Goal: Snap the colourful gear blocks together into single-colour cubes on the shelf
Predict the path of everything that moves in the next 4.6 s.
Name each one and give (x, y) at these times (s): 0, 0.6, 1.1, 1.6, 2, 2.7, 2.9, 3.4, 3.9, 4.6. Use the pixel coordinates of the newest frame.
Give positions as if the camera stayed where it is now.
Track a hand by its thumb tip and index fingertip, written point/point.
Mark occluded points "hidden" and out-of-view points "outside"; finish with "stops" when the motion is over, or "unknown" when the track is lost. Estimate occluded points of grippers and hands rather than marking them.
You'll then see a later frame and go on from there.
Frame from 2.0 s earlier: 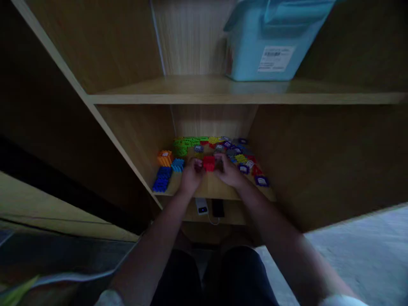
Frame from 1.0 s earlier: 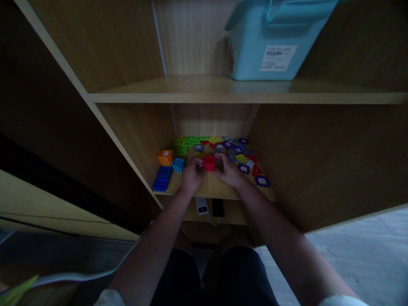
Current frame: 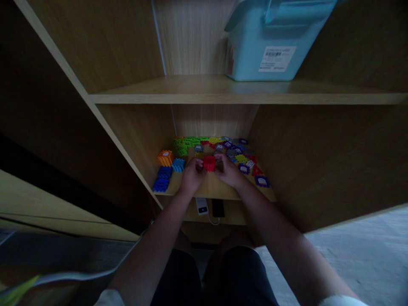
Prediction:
red gear-block cube: (209, 163) (210, 164) (209, 164) (209, 164) (207, 167) (187, 175) (181, 175) (177, 174) stops
left hand: (203, 169)/(203, 164) (201, 169)/(202, 163) (202, 168)/(202, 163) (197, 168)/(198, 163) (204, 241)/(208, 236) (197, 301)/(201, 286) (198, 303)/(202, 288) (201, 305)/(202, 288) (202, 304)/(201, 287) (196, 304)/(199, 283)
right hand: (214, 169)/(214, 157) (214, 170)/(213, 156) (214, 170)/(213, 156) (214, 171)/(213, 157) (212, 173)/(210, 159) (194, 182)/(192, 166) (187, 182)/(186, 165) (183, 180)/(182, 165) stops

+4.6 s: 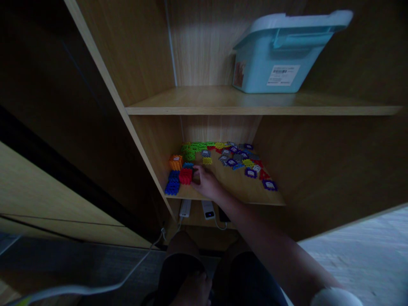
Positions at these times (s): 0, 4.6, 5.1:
red gear-block cube: (186, 176) (213, 174) (213, 174)
left hand: outside/(210, 288) (249, 296)/(249, 280) (203, 176)/(205, 179)
right hand: (192, 183)/(192, 168) (234, 177)/(234, 167) (238, 176)/(234, 171)

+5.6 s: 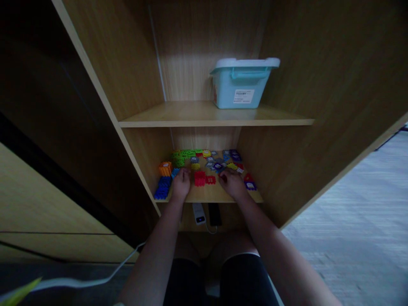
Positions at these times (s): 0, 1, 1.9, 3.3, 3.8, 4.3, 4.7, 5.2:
red gear tile: (222, 178) (215, 172) (204, 175) stops
left hand: (186, 171)/(190, 173) (189, 173)/(194, 175) (191, 174)/(194, 176) (190, 175)/(193, 178) (190, 174)/(193, 178) (190, 176)/(192, 173) (200, 183)/(196, 170) (200, 182)/(196, 169)
right hand: (221, 179)/(221, 177) (214, 176)/(217, 170) (200, 178)/(204, 171) stops

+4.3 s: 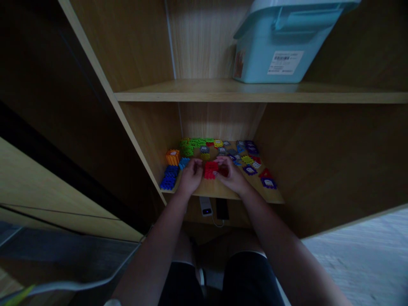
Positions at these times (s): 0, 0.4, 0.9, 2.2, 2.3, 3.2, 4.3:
red gear tile: (222, 172) (222, 172) (222, 172) (222, 172) (222, 172) (224, 169) (217, 164)
left hand: (200, 167)/(202, 163) (210, 175)/(206, 160) (210, 174)/(206, 159) (210, 173)/(206, 160) (209, 173)/(206, 160) (206, 172)/(205, 160) (210, 172)/(206, 160)
right hand: (213, 172)/(217, 159) (214, 173)/(217, 159) (213, 172)/(217, 159) (213, 172)/(216, 159) (220, 166)/(219, 158) (223, 173)/(226, 172) (216, 170)/(220, 160)

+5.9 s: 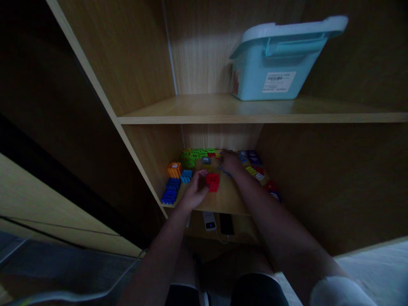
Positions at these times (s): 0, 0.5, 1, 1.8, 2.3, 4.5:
red gear tile: (212, 155) (212, 155) (213, 153) (217, 157) (217, 155) (226, 163)
right hand: (220, 158)/(220, 155) (221, 154)/(222, 150) (220, 155)/(219, 151) (217, 159)/(220, 157) (218, 158)/(218, 155) (225, 164)/(226, 163)

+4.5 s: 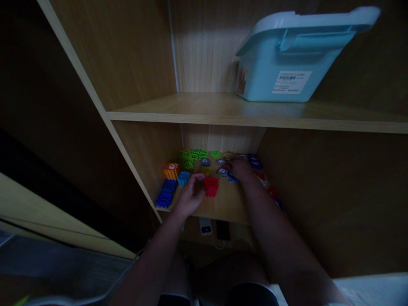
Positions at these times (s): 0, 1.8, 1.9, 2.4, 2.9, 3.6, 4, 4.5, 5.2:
red gear tile: hidden hidden hidden (231, 159) (229, 163) (227, 167) (218, 177) (214, 178) (207, 178)
left hand: (205, 187)/(204, 178) (204, 187)/(204, 178) (204, 187)/(204, 178) (203, 188)/(204, 178) (204, 187)/(204, 178) (206, 184)/(205, 175) (212, 190)/(209, 174) (204, 183)/(205, 185) (199, 180)/(199, 185)
right hand: (225, 167)/(226, 166) (225, 168)/(232, 164) (226, 167)/(234, 164) (233, 161)/(231, 162) (233, 163)/(229, 164) (228, 169)/(228, 165) (224, 178)/(215, 176) (220, 180)/(209, 173) (210, 190)/(211, 173)

